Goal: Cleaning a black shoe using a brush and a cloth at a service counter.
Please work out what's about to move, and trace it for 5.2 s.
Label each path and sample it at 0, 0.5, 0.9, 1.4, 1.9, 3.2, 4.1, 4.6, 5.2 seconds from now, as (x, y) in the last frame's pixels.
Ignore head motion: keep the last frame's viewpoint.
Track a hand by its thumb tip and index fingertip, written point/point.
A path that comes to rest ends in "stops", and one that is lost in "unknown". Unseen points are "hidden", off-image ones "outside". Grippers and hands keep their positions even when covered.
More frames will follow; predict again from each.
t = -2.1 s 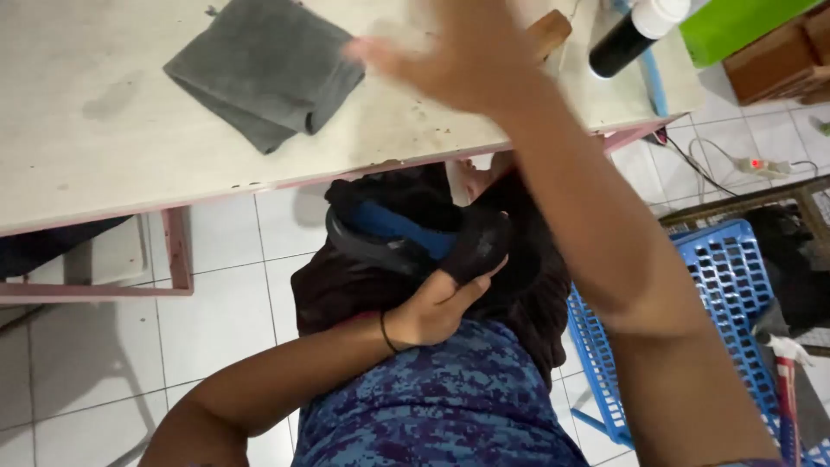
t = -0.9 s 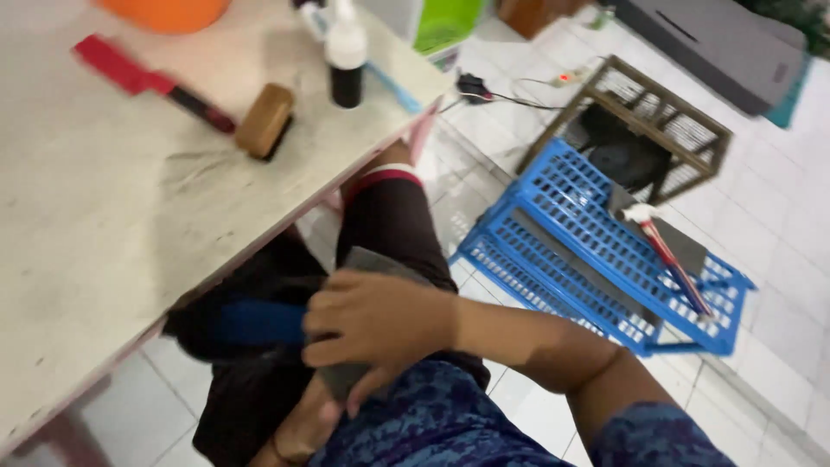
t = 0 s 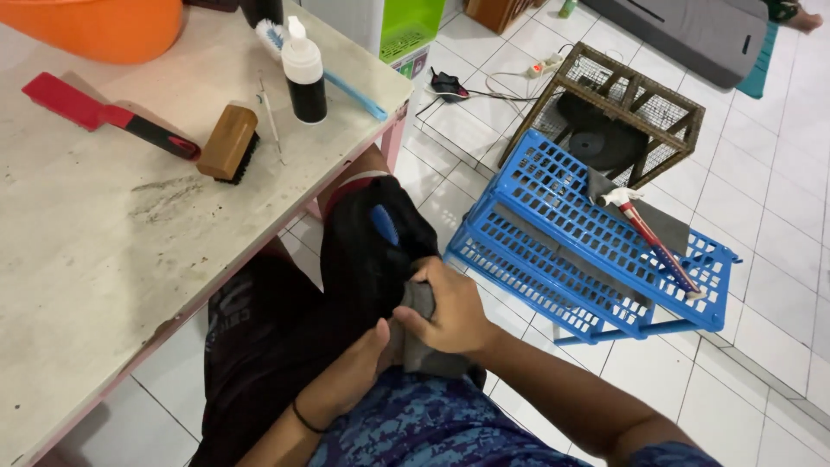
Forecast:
black shoe with blue insole: (392, 266) (375, 266) (378, 267) (387, 277) (394, 281) (379, 275) (384, 280) (383, 288) (381, 263)
grey cloth: (421, 335) (390, 331) (393, 341) (450, 302) (346, 415) (396, 275) (419, 260) (414, 279) (401, 297)
left hand: (386, 325)/(423, 329) (374, 334)/(361, 361) (368, 343)/(360, 363) (388, 367)/(394, 351) (335, 449)/(396, 370) (372, 274)/(381, 281) (383, 301)/(376, 283) (383, 295)/(383, 279) (386, 307)/(375, 309)
right hand: (395, 315)/(410, 290) (368, 282)/(400, 297) (371, 291)/(401, 308) (449, 279)/(409, 283) (348, 466)/(286, 379) (370, 304)/(396, 217) (400, 256)/(400, 223) (409, 311)/(401, 232) (390, 327)/(377, 275)

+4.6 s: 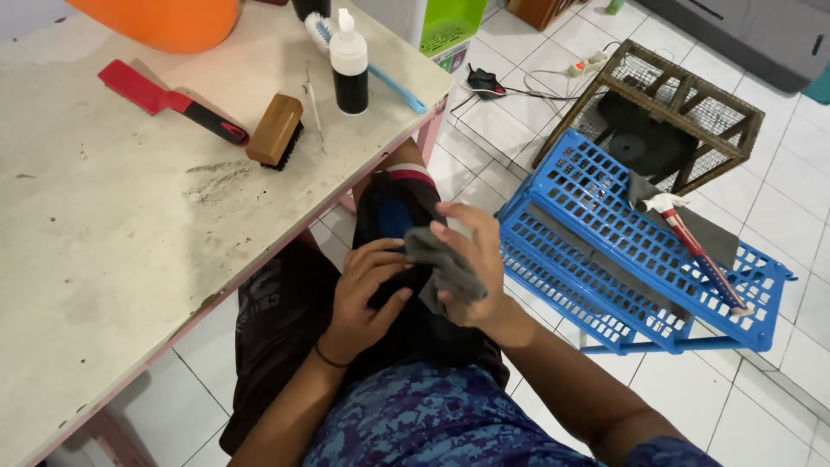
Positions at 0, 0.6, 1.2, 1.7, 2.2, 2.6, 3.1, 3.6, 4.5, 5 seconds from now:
black shoe with blue insole: (412, 278) (412, 253) (412, 253) (414, 287) (413, 283) (417, 289) (417, 288) (395, 249) (405, 261) (404, 257)
grey cloth: (444, 270) (431, 287) (424, 293) (413, 270) (412, 239) (419, 239) (422, 239) (414, 282) (415, 293) (419, 288)
left hand: (412, 284)/(413, 268) (415, 296)/(404, 297) (407, 294)/(371, 277) (389, 276)/(386, 273) (397, 276)/(381, 268) (413, 285)/(394, 272) (410, 286)/(391, 251) (400, 279)/(394, 258) (405, 295)/(409, 273) (392, 293)/(414, 264)
right hand: (438, 301)/(434, 223) (419, 314)/(408, 263) (423, 330)/(397, 274) (418, 294)/(411, 250) (445, 244)/(437, 226) (429, 243)/(440, 220) (432, 255)/(432, 214) (459, 302)/(438, 293) (412, 305)/(412, 273) (428, 279)/(416, 273)

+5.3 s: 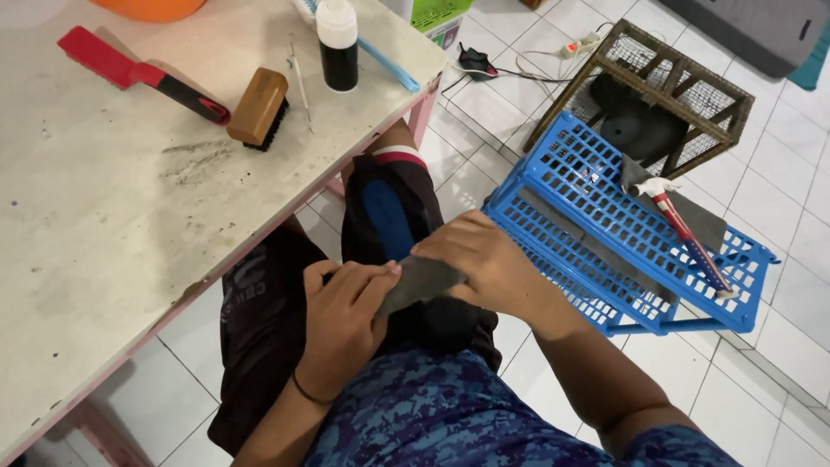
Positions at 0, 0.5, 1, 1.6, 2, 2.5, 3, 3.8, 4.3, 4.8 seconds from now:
grey cloth: (418, 283) (414, 286) (413, 290) (411, 299) (410, 289) (409, 283) (409, 303) (404, 287) stops
left hand: (383, 279)/(401, 268) (391, 288)/(396, 262) (391, 278)/(391, 285) (373, 277)/(383, 300) (379, 276)/(388, 276) (390, 284)/(383, 268) (381, 275)/(378, 303) (374, 272)/(377, 295) (376, 277)/(382, 269) (368, 277)/(381, 255)
right hand: (417, 279)/(409, 249) (429, 278)/(412, 261) (420, 291)/(405, 267) (417, 288)/(400, 273) (413, 275)/(405, 265) (412, 291)/(398, 256) (414, 277)/(405, 281) (404, 286)/(398, 266) (399, 291)/(395, 257) (414, 261)/(397, 255)

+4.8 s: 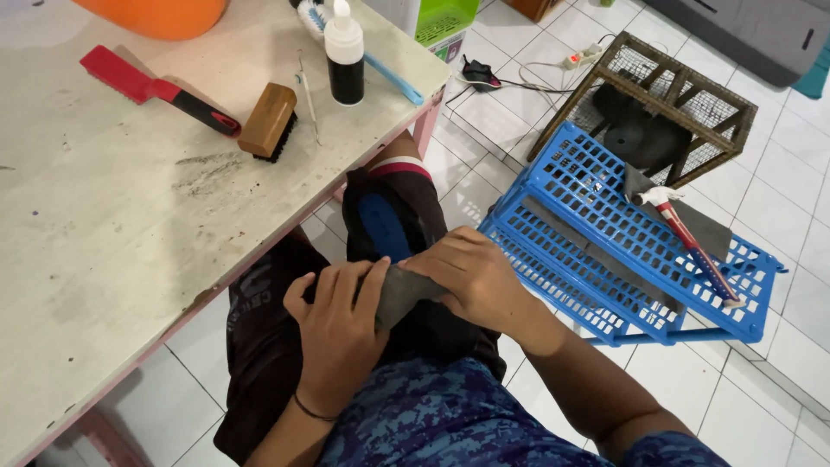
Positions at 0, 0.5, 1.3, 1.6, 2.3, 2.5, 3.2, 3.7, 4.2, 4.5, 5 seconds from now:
black shoe with blue insole: (396, 249) (389, 257) (388, 260) (381, 265) (372, 253) (366, 245) (337, 255) (322, 258) (333, 254) (371, 261) (423, 238)
grey cloth: (405, 293) (410, 314) (418, 251) (422, 256) (449, 278) (460, 260) (444, 275) (440, 282) (446, 277) (483, 241) (461, 293)
left hand: (374, 285)/(387, 264) (384, 296)/(380, 320) (315, 271)/(345, 267) (334, 239)/(389, 246) (351, 310)/(360, 266) (354, 309)/(330, 237) (353, 336)/(296, 268) (322, 337)/(300, 288) (329, 323)/(315, 271) (348, 299)/(351, 253) (418, 312)/(392, 224)
right hand: (419, 269)/(402, 263) (407, 303)/(386, 287) (430, 231)/(423, 228) (433, 235)/(431, 227) (473, 263)/(446, 239) (491, 237)/(464, 236) (419, 345)/(442, 243) (421, 310)/(416, 260) (424, 286)/(435, 268) (477, 224)/(476, 208) (463, 325)/(455, 306)

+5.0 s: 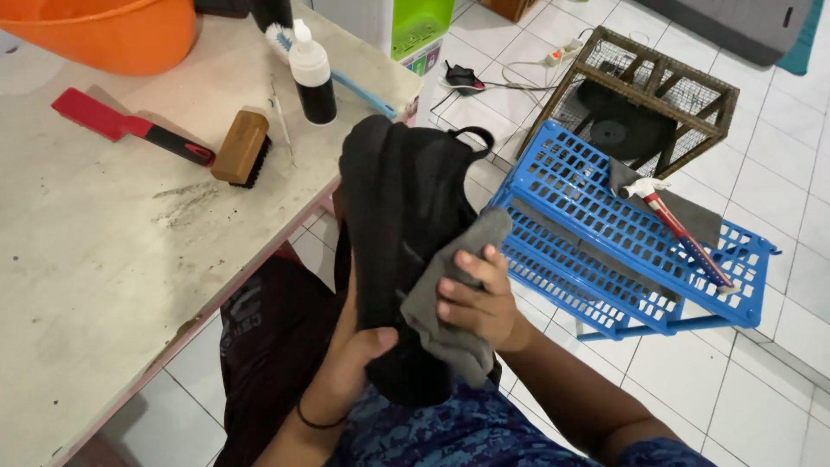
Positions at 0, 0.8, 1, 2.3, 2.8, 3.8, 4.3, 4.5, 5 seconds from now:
black shoe with blue insole: (402, 246) (390, 254) (391, 256) (393, 266) (394, 266) (363, 256) (373, 262) (376, 266) (375, 276)
grey cloth: (447, 298) (496, 258) (531, 193) hidden hidden (439, 293) (439, 293) (439, 293) hidden
left hand: (396, 322)/(370, 236) (363, 287)/(376, 254) (341, 300)/(374, 272) (346, 286)/(385, 269) (361, 293)/(389, 267) (360, 328)/(325, 264) (351, 338)/(342, 277) (355, 339)/(358, 282) (332, 331)/(357, 295)
right hand: (451, 330)/(442, 311) (531, 249)/(528, 230) (573, 206)/(570, 192) (448, 260)/(460, 194) (456, 262)/(464, 199) (430, 257)/(430, 219) (440, 275)/(432, 252) (435, 273)/(428, 261) (426, 294)/(419, 277)

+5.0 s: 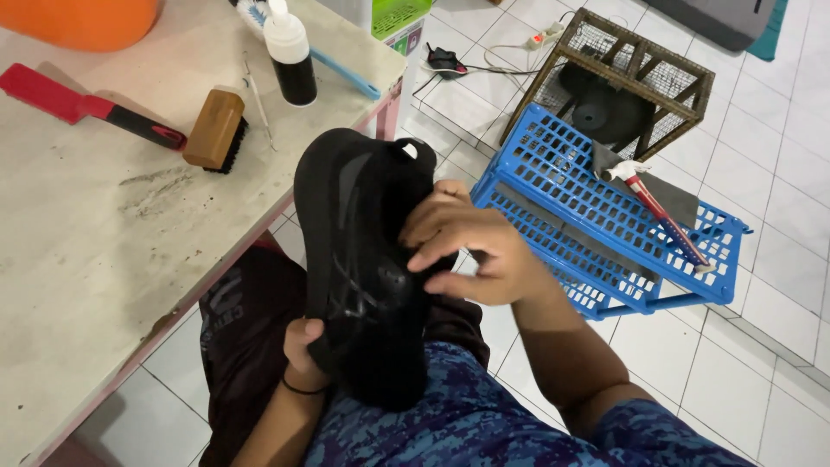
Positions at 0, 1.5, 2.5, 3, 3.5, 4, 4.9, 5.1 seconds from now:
black shoe with blue insole: (366, 266) (372, 358) (373, 361) (356, 282) (371, 259) (300, 234) (276, 250) (265, 248)
grey cloth: hidden (390, 264) (453, 233) (373, 253) (393, 219) (345, 233) (330, 287) (320, 283)
left hand: (321, 324)/(346, 286) (397, 436)/(373, 355) (395, 395)/(390, 360) (250, 280)/(379, 241) (254, 243)/(381, 211) (214, 281)/(305, 213) (124, 379)/(239, 249) (112, 390)/(233, 249)
right hand: (421, 284)/(414, 267) (368, 282)/(355, 236) (468, 218)/(433, 201) (364, 309)/(333, 233) (392, 275)/(373, 212) (329, 297)/(321, 243) (321, 346)/(308, 315) (315, 343)/(295, 307)

